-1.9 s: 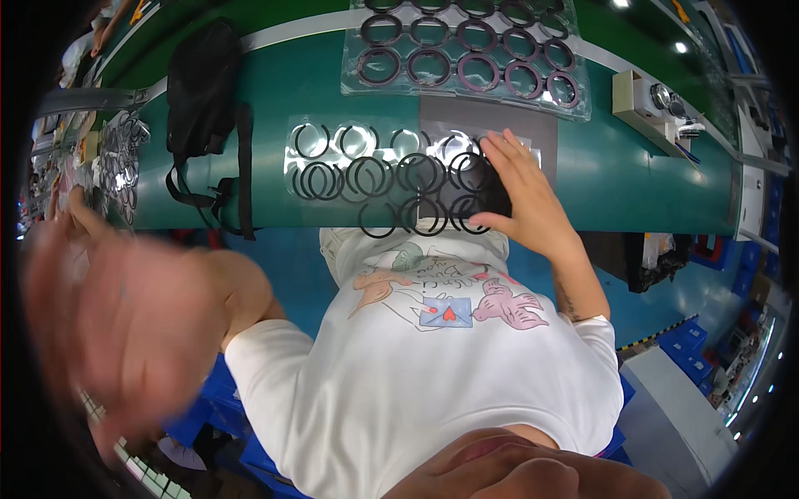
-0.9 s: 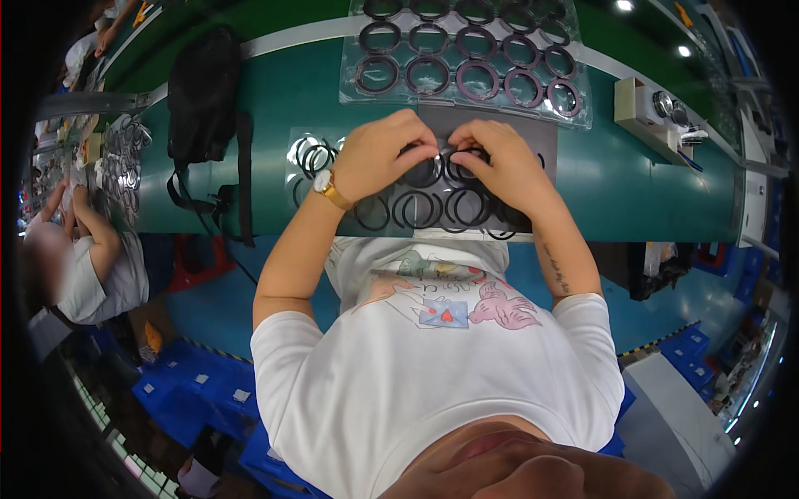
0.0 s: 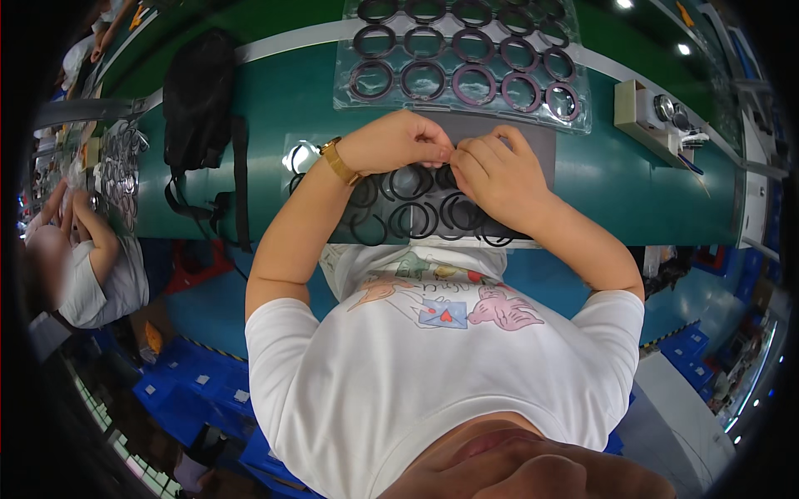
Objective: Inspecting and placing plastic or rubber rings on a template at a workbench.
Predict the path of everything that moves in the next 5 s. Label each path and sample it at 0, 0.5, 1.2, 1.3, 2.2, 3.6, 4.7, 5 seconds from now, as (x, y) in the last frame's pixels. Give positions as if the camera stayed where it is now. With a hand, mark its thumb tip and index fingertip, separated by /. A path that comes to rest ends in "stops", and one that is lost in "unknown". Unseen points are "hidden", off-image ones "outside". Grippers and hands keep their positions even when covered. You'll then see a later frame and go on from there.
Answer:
black C-shaped adhesive strip: (459, 172) (459, 174) (462, 167) (464, 156) (566, 39) (528, 9) (578, 19) (581, 19)
dark purple plastic ring: (423, 9) (423, 9) (423, 9) (423, 9) (433, 6) (477, 90) (497, 88) (504, 83)
dark purple plastic ring: hidden hidden hidden hidden hidden (234, 177) (406, 110) (407, 112)
left hand: (449, 155)/(450, 160) (449, 152)/(449, 163) (447, 144)/(445, 152) (435, 135)/(434, 128) (441, 24)/(439, 15) (342, 137)/(338, 123) (377, 103)/(396, 82) (364, 107)/(396, 83)
right hand: (467, 171)/(459, 156) (470, 170)/(464, 157) (468, 173)/(464, 165) (480, 185)/(475, 176) (569, 71)/(579, 57) (499, 81)/(538, 35) (523, 77)/(571, 42) (530, 74)/(576, 43)

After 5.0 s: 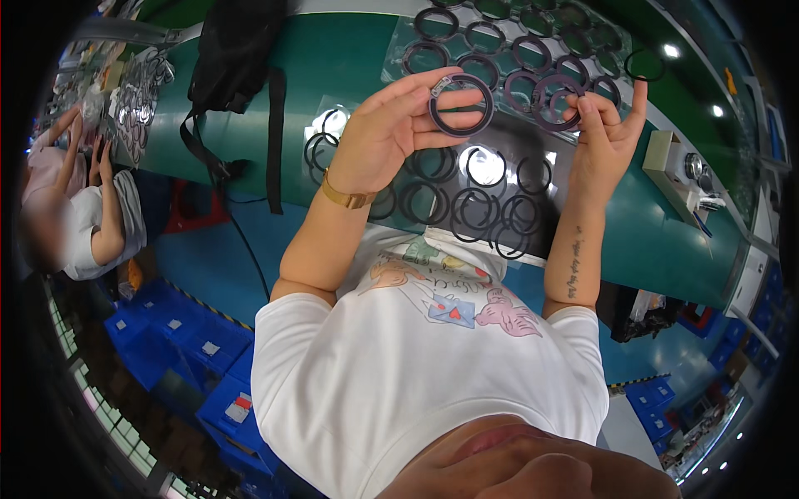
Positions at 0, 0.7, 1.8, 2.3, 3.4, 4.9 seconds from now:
black C-shaped adhesive strip: (644, 64) (649, 66) (670, 82) (658, 76) (520, 120) (515, 127)
dark purple plastic ring: (557, 102) (562, 101) (581, 102) (564, 98) (511, 105) (509, 122)
dark purple plastic ring: (461, 105) (457, 106) (487, 30) (503, 33) stops
left hand: (419, 88)/(453, 73) (417, 102)/(451, 73) (474, 24)/(475, 1) (518, 48)/(523, 29) (486, 96)/(496, 84) unknown
right hand: (584, 101)/(631, 83) (590, 101)/(634, 84) (609, 103)/(651, 95) (592, 103)/(640, 89) (544, 117)/(544, 110) (530, 115)/(528, 114)

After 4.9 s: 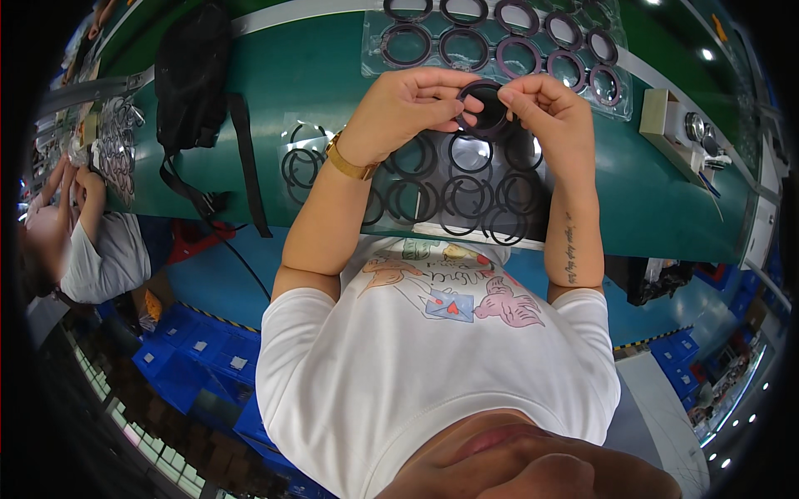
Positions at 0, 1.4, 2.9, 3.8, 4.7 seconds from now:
right hand: (505, 95)/(504, 93) (490, 101)/(499, 97) stops

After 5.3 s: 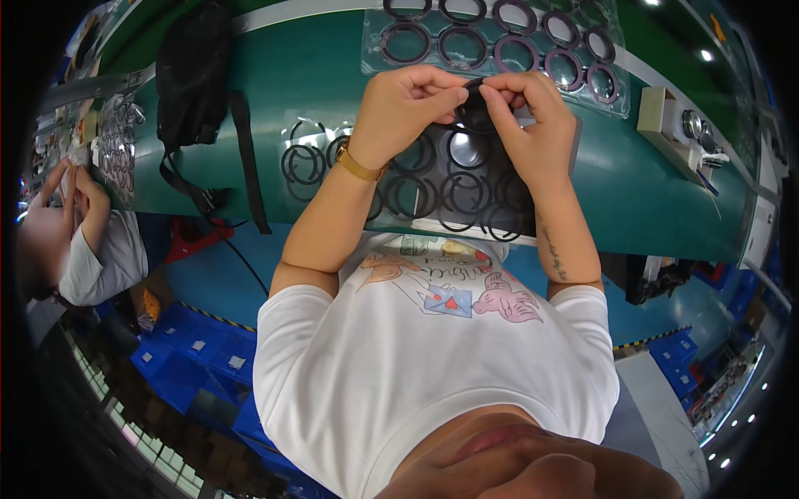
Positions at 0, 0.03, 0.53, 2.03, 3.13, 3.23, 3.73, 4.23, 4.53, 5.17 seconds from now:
black C-shaped adhesive strip: (479, 105) (479, 105) (479, 106) (477, 107) (493, 105) (493, 104) (489, 105) (480, 96) (477, 104) (463, 123)
dark purple plastic ring: (479, 105) (479, 105) (479, 106) (477, 107) (493, 105) (493, 104) (489, 105) (480, 95) (477, 103) (463, 122)
left hand: (460, 94)/(462, 83) (460, 95)/(462, 83) (461, 89)/(468, 81) (462, 92)/(466, 77) (464, 103)/(472, 86) (466, 103)/(475, 84) (465, 98)/(470, 85) (450, 77)/(455, 77) (448, 81)/(453, 86) (461, 92)/(447, 105)
right hand: (486, 93)/(493, 87) (486, 93)/(494, 88) (486, 96)/(492, 90) (479, 96)/(488, 90) (478, 96)/(483, 84) (480, 95)/(484, 84) (484, 94)/(489, 80) (510, 89)/(499, 73) (506, 95)/(492, 79) (485, 97)/(479, 104)

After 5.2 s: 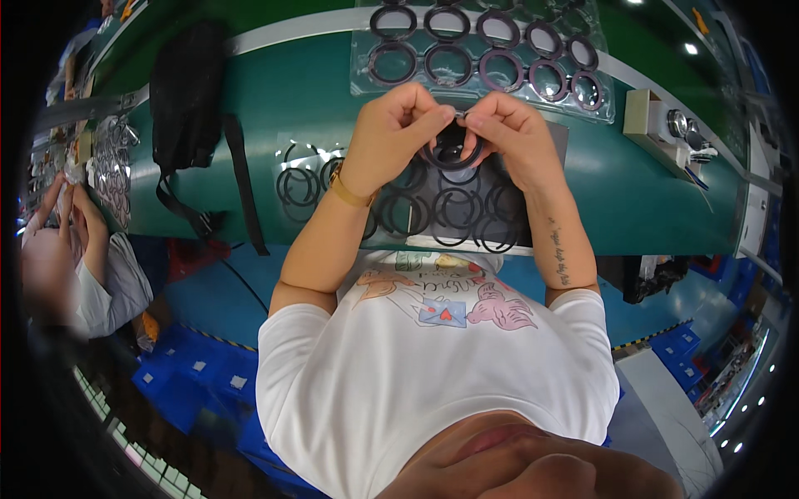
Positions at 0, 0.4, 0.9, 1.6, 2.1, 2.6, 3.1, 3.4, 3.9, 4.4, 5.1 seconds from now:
clear backing sheet with black C-shaped strips: (409, 192) (409, 192) (409, 192) (409, 192) (419, 185) (425, 200) (431, 195) (436, 202) stops
black C-shaped adhesive strip: (452, 141) (515, 94) (536, 10) hidden hidden hidden hidden hidden hidden hidden hidden
dark purple plastic ring: (452, 140) (515, 94) (536, 10) hidden hidden hidden hidden hidden hidden hidden hidden
black C-shaped adhesive strip: (458, 166) (458, 166) (458, 166) (458, 166) (458, 166) (437, 175) (466, 181) (475, 185) stops
left hand: (448, 110)/(435, 123) (443, 103)/(442, 108) (450, 190)/(469, 136) (443, 177)/(464, 130) (396, 197)/(424, 133) (432, 158)/(431, 150) (462, 155)/(460, 157) (470, 165)/(471, 163) (469, 166)/(468, 166) (468, 155)/(465, 159) (466, 159)/(463, 160)
right hand: (471, 114)/(466, 121) (533, 68)/(524, 69) outside (515, 27)/(523, 5) (490, 183)/(493, 134) (459, 169)/(460, 137) (476, 169)/(479, 163) (488, 175)/(489, 171) (491, 171)/(488, 167) (488, 167)/(485, 161) (482, 173)/(481, 167)

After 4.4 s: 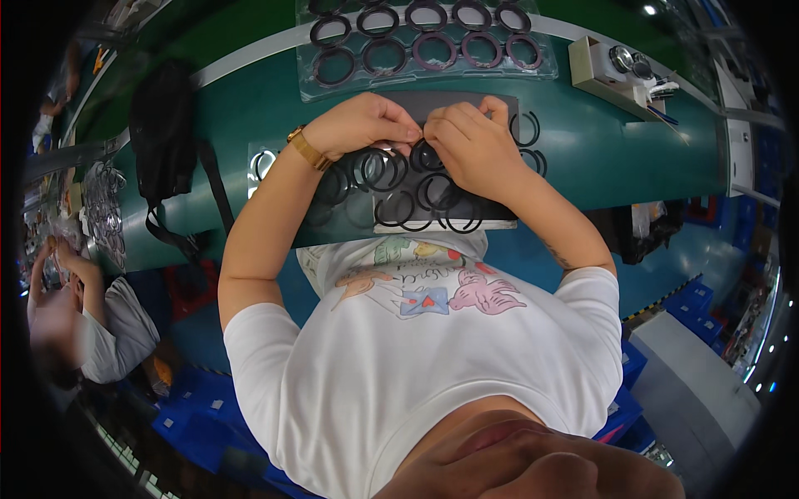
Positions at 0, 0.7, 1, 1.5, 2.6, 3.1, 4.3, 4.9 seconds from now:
black C-shaped adhesive strip: (432, 152) (429, 158) (431, 157) (430, 158) (539, 77) (472, 52) (425, 176) (425, 175)
purple plastic ring: (434, 51) (434, 51) (434, 51) (434, 51) (442, 52) (434, 152) (412, 172) (412, 172)
left hand: (416, 134)/(416, 140) (415, 139)/(415, 142) (417, 141)/(418, 146) (418, 140)/(420, 147) (448, 74)/(436, 62) (404, 153)/(418, 130) (394, 172)/(404, 144) (393, 174)/(404, 146)
right hand: (437, 142)/(431, 136) (433, 149)/(429, 142) (438, 151)/(431, 144) (436, 154)/(429, 145) (558, 100)/(562, 92) (454, 136)/(487, 77) (440, 162)/(440, 156) (439, 161)/(441, 156)

